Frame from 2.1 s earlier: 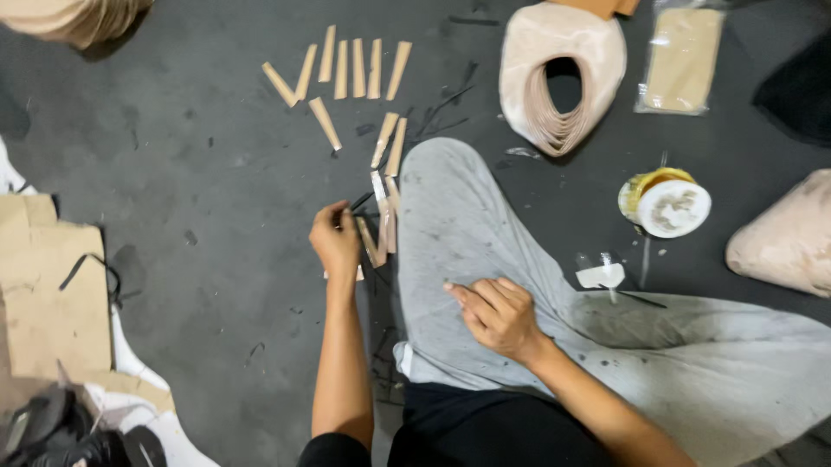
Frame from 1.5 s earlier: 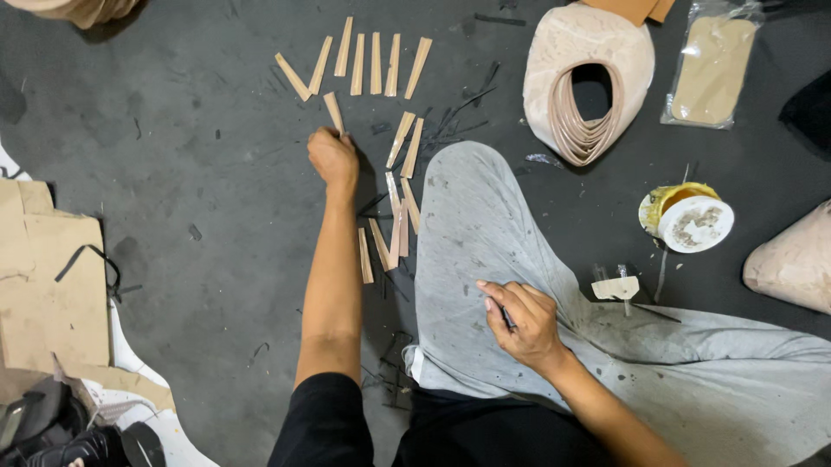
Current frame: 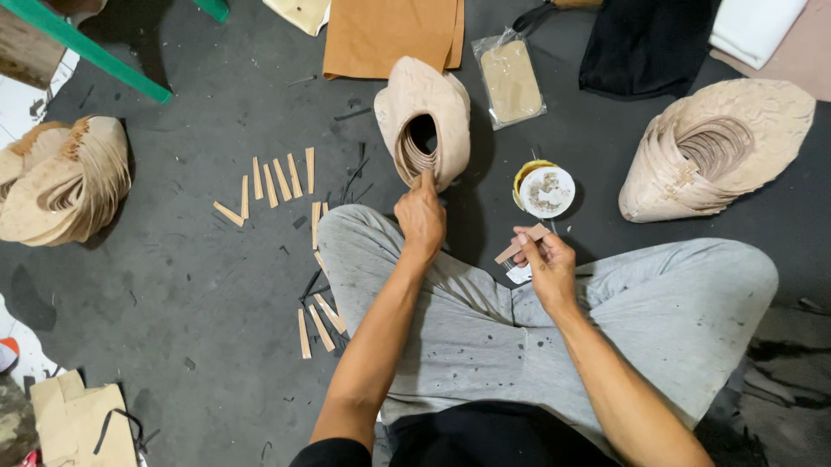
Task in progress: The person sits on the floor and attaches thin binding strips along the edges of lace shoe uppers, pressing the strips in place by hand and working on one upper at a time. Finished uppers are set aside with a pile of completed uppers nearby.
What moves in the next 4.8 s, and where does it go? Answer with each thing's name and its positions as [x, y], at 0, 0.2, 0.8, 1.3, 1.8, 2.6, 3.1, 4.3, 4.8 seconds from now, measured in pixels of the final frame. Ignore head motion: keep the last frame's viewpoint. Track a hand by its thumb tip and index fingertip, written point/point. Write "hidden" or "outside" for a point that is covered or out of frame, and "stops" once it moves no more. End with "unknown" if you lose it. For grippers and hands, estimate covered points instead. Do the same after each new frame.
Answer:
tan binding strip: [522, 244] [534, 240] [469, 161] [497, 148] [531, 189] [603, 279] [648, 253] [620, 210] [605, 193]
beige lace shoe upper: [428, 109] [435, 127] [412, 198] [354, 251] [405, 264] [484, 255] [492, 265] stops
left hand: [430, 188]/[433, 167] [413, 188]/[410, 179] [388, 267]/[386, 261] [318, 358]/[312, 356] [397, 344]/[347, 305] [462, 267]/[473, 245] [477, 277]/[485, 254] [507, 273]/[508, 251] [518, 281]/[512, 258]
right hand: [517, 228]/[512, 220] [526, 228]/[517, 224] [436, 167]/[436, 160] [465, 137]/[470, 136] [441, 269]/[439, 252] [608, 261]/[580, 260] [623, 262]/[614, 243] [577, 246]/[584, 211] [568, 231]/[572, 201]

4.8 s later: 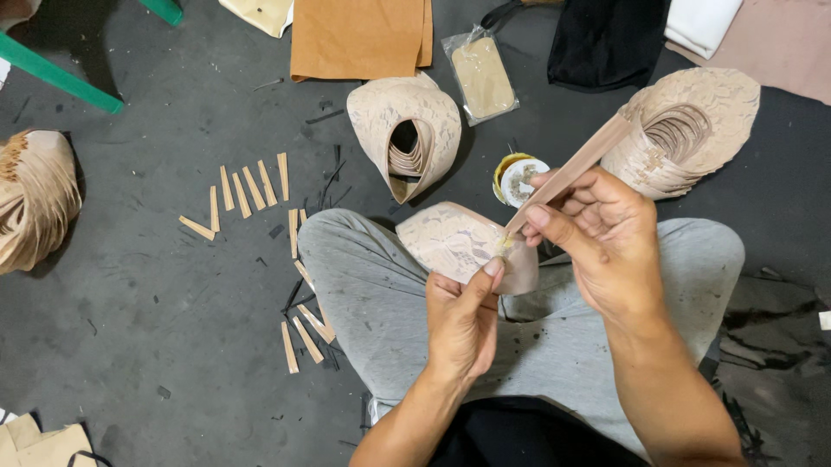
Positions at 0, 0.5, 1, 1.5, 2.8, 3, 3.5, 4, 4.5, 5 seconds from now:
tan binding strip: [569, 173] [548, 175] [540, 184] [537, 186] [533, 192] [526, 198] [522, 199] [527, 199] [523, 192] [528, 180]
left hand: [493, 265]/[485, 242] [489, 258]/[482, 237] [490, 259]/[480, 241] [490, 261]/[483, 243] [476, 261]/[473, 243] [484, 258]/[472, 241] [485, 256]/[469, 241] [487, 255]/[468, 232] [492, 262]/[477, 226] [454, 252]/[461, 236]
right hand: [537, 212]/[539, 182] [519, 217]/[519, 186] [516, 222]/[516, 191] [515, 225]/[512, 193] [511, 231]/[507, 198] [505, 235]/[503, 206] [505, 233]/[499, 208] [508, 224]/[504, 205] [503, 226]/[501, 211] [513, 206]/[508, 187]

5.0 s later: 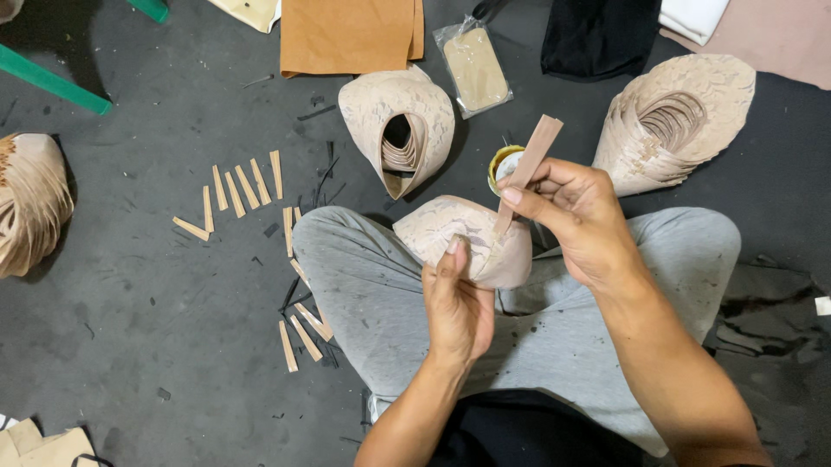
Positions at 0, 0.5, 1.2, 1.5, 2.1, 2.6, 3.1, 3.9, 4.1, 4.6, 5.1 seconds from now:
tan binding strip: [527, 171] [533, 174] [534, 173] [537, 171] [537, 174] [537, 178] [537, 179] [530, 188] [509, 185] [503, 185] [460, 307]
beige lace shoe upper: [462, 237] [466, 234] [468, 233] [469, 232] [468, 232] [469, 233] [467, 236] [461, 223] [458, 215] [613, 126] [608, 122]
left hand: [454, 246]/[461, 230] [471, 248]/[476, 226] [474, 249]/[479, 230] [474, 247]/[481, 230] [487, 249]/[477, 221] [475, 246]/[474, 224] [476, 253]/[473, 226] [499, 256]/[485, 222] [487, 243]/[476, 214] [471, 245]/[467, 199] [468, 259]/[491, 240]
right hand: [513, 198]/[506, 180] [516, 202]/[510, 184] [518, 201]/[512, 183] [519, 198]/[513, 180] [521, 204]/[514, 183] [519, 208]/[515, 185] [518, 210]/[514, 187] [513, 227]/[507, 209] [516, 205]/[519, 163] [595, 205]/[585, 131] [590, 265]/[574, 224]

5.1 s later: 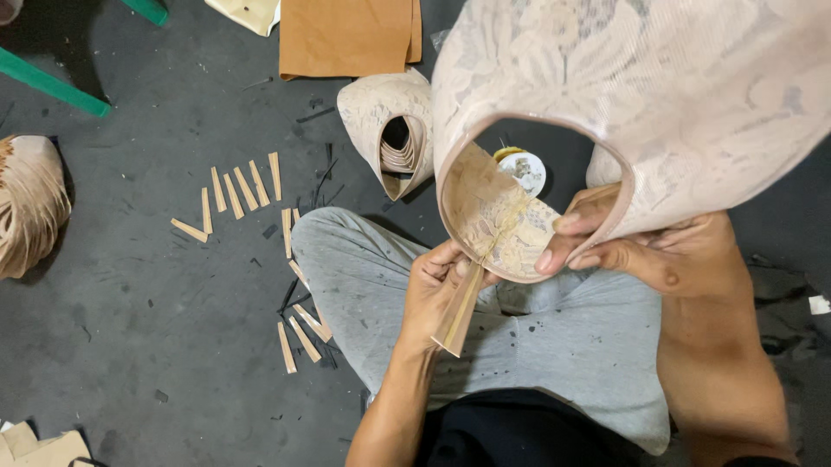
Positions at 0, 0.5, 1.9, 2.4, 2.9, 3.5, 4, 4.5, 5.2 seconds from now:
tan binding strip: [460, 307] [517, 289] [513, 225] [524, 282] [526, 256] [526, 253] [518, 242] [505, 236] [507, 244]
beige lace shoe upper: [604, 123] [602, 145] [538, 347] [526, 361] [538, 372] [529, 374] [521, 367] [515, 362] [508, 367]
left hand: [467, 259]/[490, 241] [475, 262]/[489, 237] [479, 258]/[481, 250] [481, 268]/[476, 245] [480, 278]/[481, 251] [490, 274]/[483, 245] [490, 271]/[477, 243] [484, 268]/[471, 242] [462, 282]/[465, 251]
right hand: [587, 264]/[571, 223] [567, 274]/[552, 250] [531, 237]/[532, 214] [531, 308]/[534, 282] [526, 276]/[547, 252] [534, 268]/[549, 246] [522, 256]/[536, 235] [511, 247]/[522, 230] [512, 256]/[528, 233]

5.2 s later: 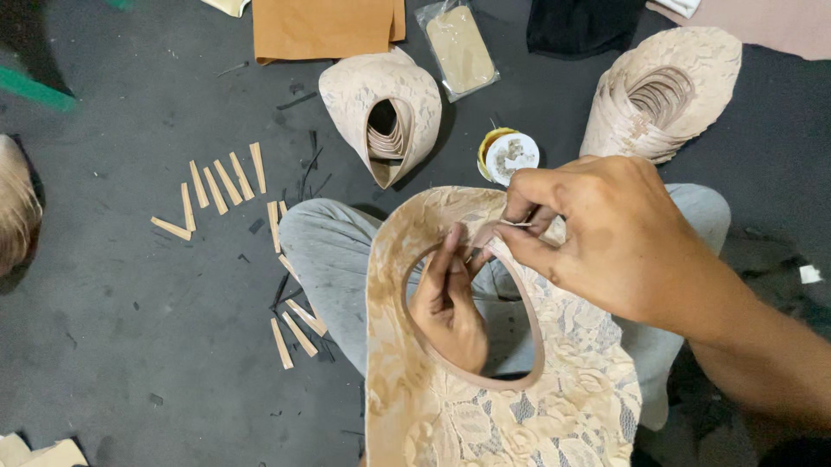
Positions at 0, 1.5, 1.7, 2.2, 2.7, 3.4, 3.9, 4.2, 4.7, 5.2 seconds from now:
tan binding strip: [499, 227] [526, 253] [519, 234] [510, 229] [513, 242] [500, 242] [502, 237] [515, 258] [522, 247] [500, 205]
beige lace shoe upper: [504, 350] [550, 351] [551, 350] [560, 355] [566, 363] [563, 351] [565, 352] [586, 357] [564, 367] [581, 264]
left hand: [455, 267]/[457, 236] [495, 252]/[480, 235] [494, 253]/[479, 234] [487, 253]/[421, 227] [494, 253]/[504, 260] [491, 252]/[496, 240] [484, 265]/[504, 252] [496, 260]/[514, 253] [506, 275]/[522, 260] [498, 243]/[509, 249]
right hand: [504, 240]/[521, 216] [537, 276]/[550, 248] [537, 256]/[553, 230] [516, 247]/[533, 225] [515, 259]/[528, 238] [516, 264]/[526, 243] [512, 238]/[523, 224] [521, 266]/[536, 249] [566, 257]/[561, 240] [550, 297]/[523, 253]

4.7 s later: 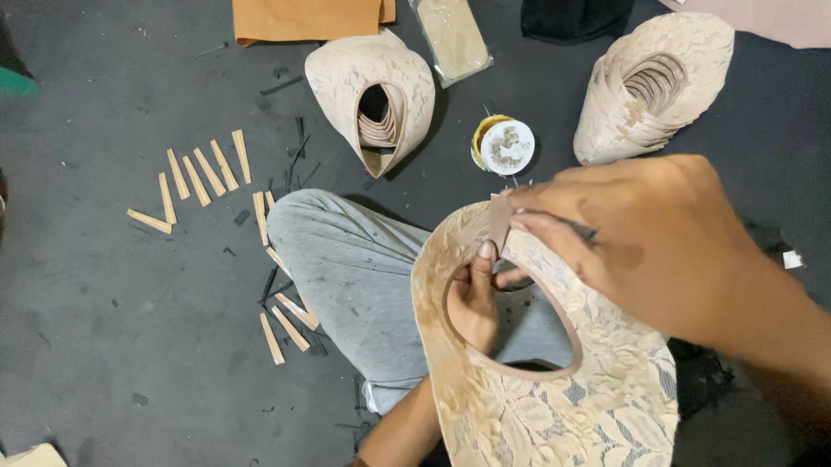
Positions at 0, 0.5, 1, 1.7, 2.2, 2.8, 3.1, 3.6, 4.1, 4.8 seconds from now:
tan binding strip: [499, 221] [476, 178] [474, 189] [477, 174] [485, 210] [499, 198] [465, 190] [351, 237] [339, 252] [343, 252]
beige lace shoe upper: [545, 357] [565, 239] [513, 90] [580, 229] [536, 359] [481, 297] [593, 270] [428, 240] [413, 238] [424, 243]
left hand: [483, 255]/[500, 238] [474, 220]/[487, 227] [488, 219]/[490, 199] [476, 224]/[493, 222] [465, 243]/[475, 229] [449, 219]/[430, 188] [441, 191]/[422, 183] [310, 244]/[310, 229] [311, 252]/[310, 239] [315, 258]/[308, 245]
right hand: [548, 227]/[543, 209] [531, 277]/[499, 226] [481, 193]/[471, 163] [516, 228]/[510, 229] [498, 238]/[490, 242] [520, 229]/[507, 179] [495, 265]/[493, 223] [393, 243]/[388, 216] [358, 246]/[364, 229] [360, 248]/[365, 235]

